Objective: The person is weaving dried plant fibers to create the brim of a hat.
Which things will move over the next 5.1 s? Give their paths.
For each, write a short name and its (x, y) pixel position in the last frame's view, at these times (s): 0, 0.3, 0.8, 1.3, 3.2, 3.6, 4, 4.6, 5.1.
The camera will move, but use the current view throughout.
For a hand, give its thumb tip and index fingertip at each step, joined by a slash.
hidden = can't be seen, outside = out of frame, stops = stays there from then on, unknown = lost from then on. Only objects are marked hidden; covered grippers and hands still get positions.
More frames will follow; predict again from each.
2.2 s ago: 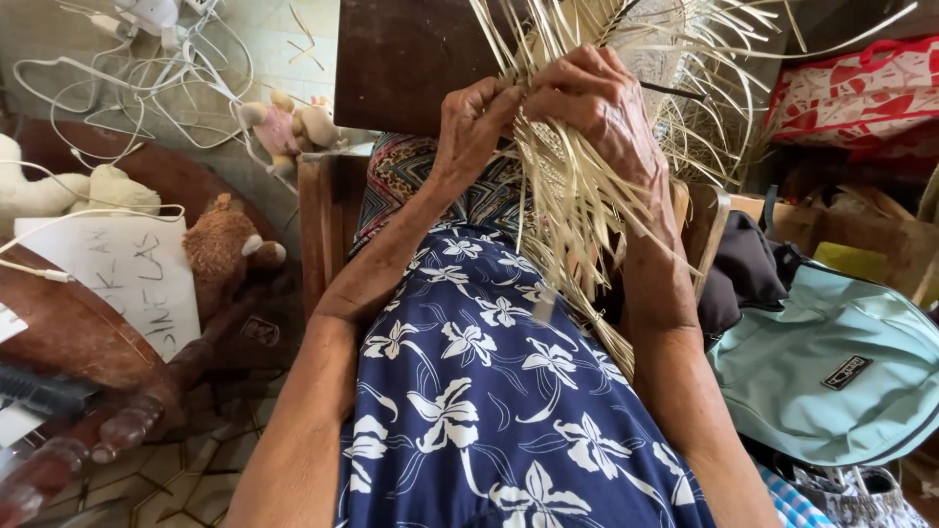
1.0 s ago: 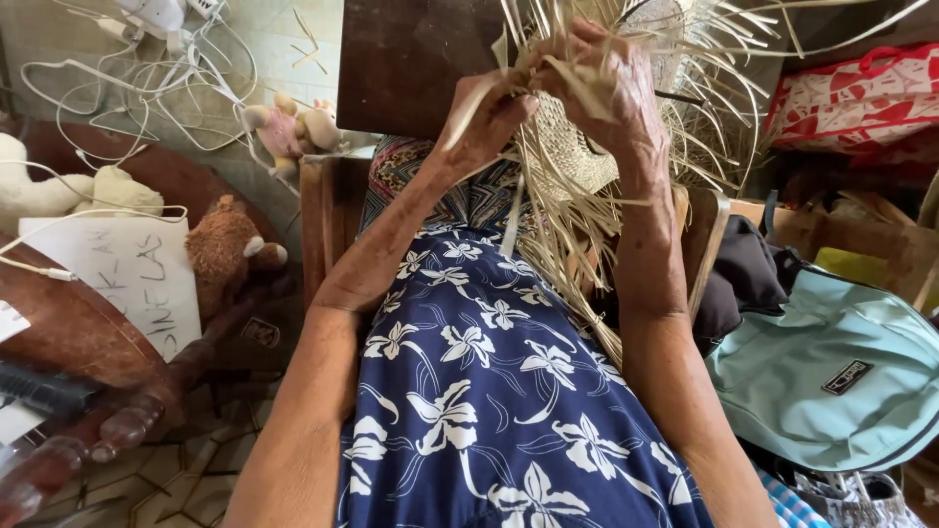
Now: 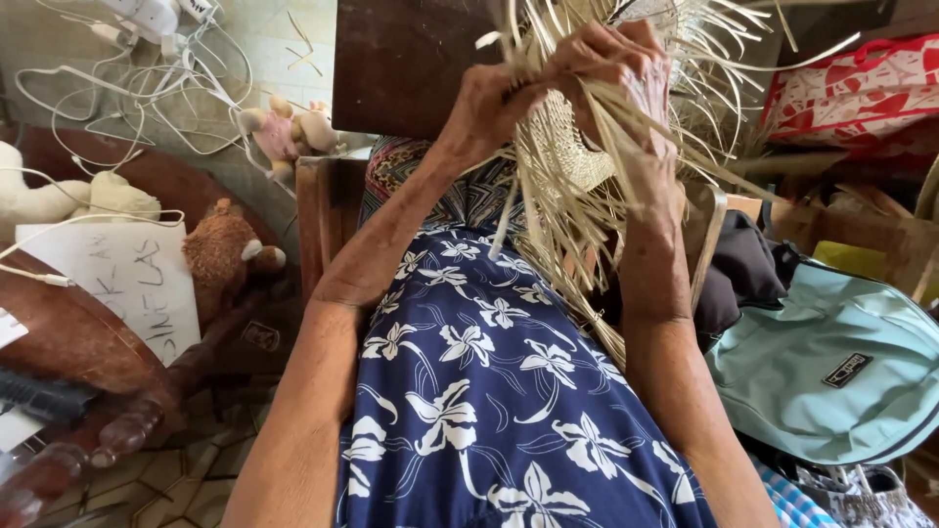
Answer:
left hand: (536, 81)/(529, 103) (531, 86)/(532, 75) (546, 74)/(523, 99) (541, 78)/(539, 81) (549, 69)/(554, 85) (557, 78)/(537, 63) (543, 60)/(556, 72) (557, 55)/(556, 73) (557, 64)/(548, 47)
right hand: (613, 111)/(622, 76) (543, 70)/(548, 74) (543, 67)/(553, 57) (547, 62)/(554, 73) (552, 37)/(569, 45) (569, 65)/(571, 71) (567, 41)/(575, 44) (571, 32)/(591, 34) (586, 38)/(586, 51)

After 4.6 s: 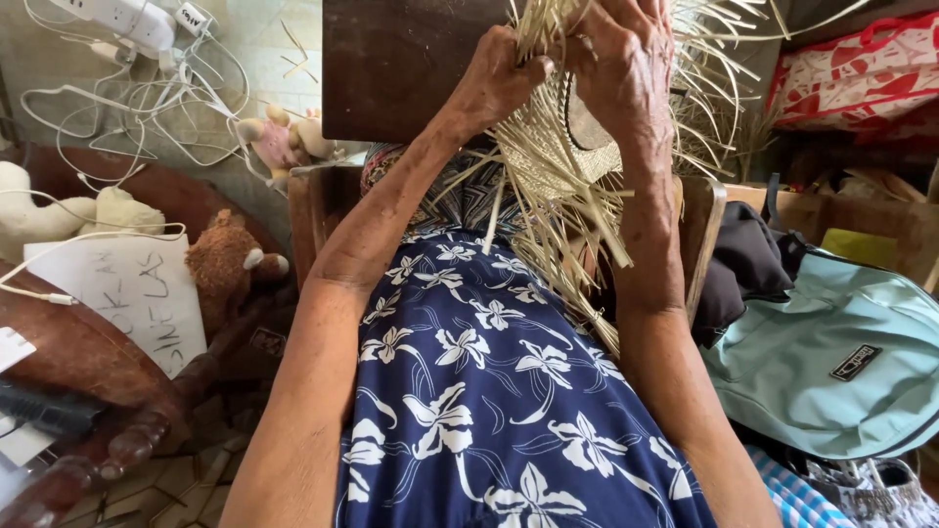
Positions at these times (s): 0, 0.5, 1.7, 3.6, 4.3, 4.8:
left hand: (545, 52)/(544, 70) (546, 61)/(535, 45) (536, 43)/(524, 10) (561, 48)/(551, 50) (570, 47)/outside (556, 45)/(543, 14)
right hand: (557, 29)/(577, 30) (572, 34)/(573, 47) (570, 39)/(580, 51) outside (580, 86)/(585, 52) (572, 68)/(567, 72)

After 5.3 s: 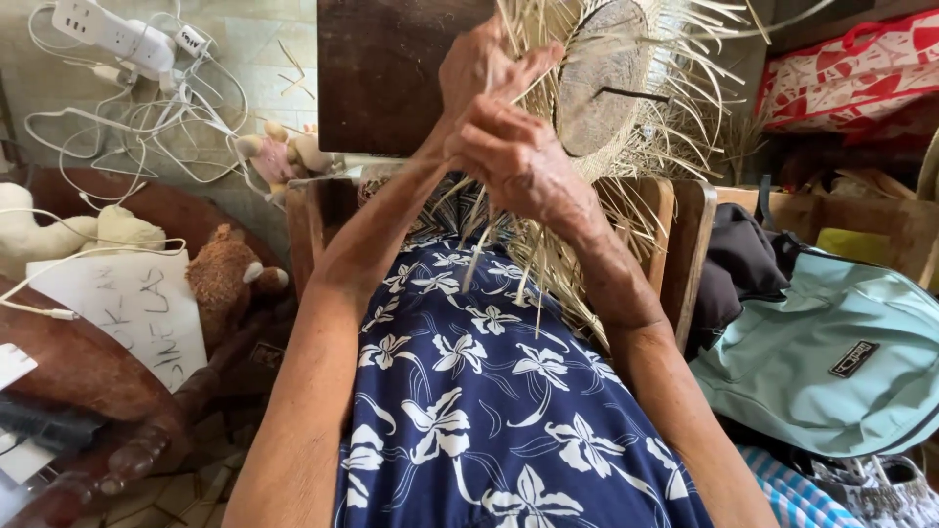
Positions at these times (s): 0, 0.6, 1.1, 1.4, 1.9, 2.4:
left hand: (553, 49)/(513, 37) (469, 95)/(469, 97) (484, 115)/(485, 117) (483, 115)/(482, 123) (482, 117)/(489, 112) (460, 104)/(467, 103)
right hand: (453, 144)/(458, 150) (437, 174)/(426, 176) (548, 87)/(518, 80) (572, 19)/(579, 23) (489, 88)/(492, 91) (479, 93)/(480, 94)

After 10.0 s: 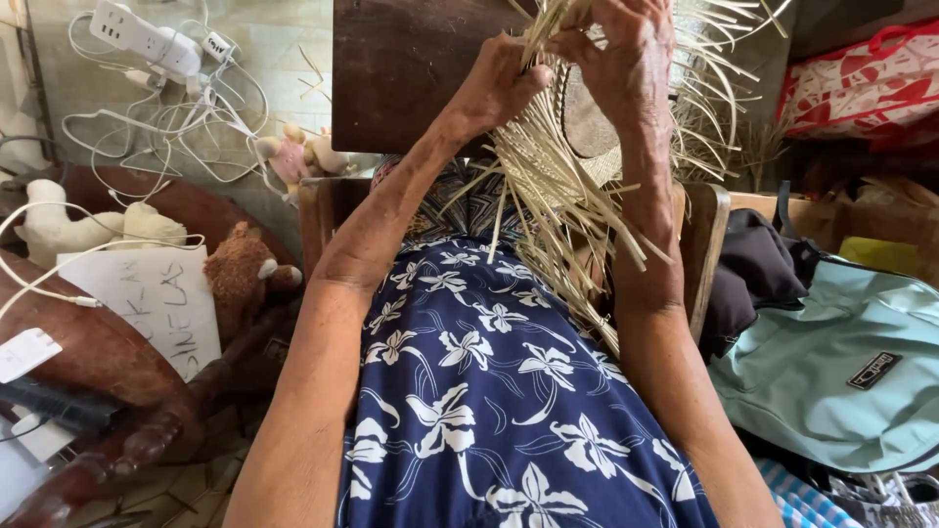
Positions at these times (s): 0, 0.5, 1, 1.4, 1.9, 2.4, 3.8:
left hand: (537, 64)/(551, 67) (552, 66)/(542, 56) (523, 49)/(543, 32) (554, 51)/(549, 61) (541, 51)/(537, 45) (552, 49)/(539, 65) (542, 39)/(525, 55)
right hand: (546, 30)/(568, 28) (561, 53)/(576, 51) (561, 48)/(574, 52) (562, 13)/(578, 25) (561, 39)/(563, 41) (579, 107)/(572, 125) (468, 174)/(470, 162)

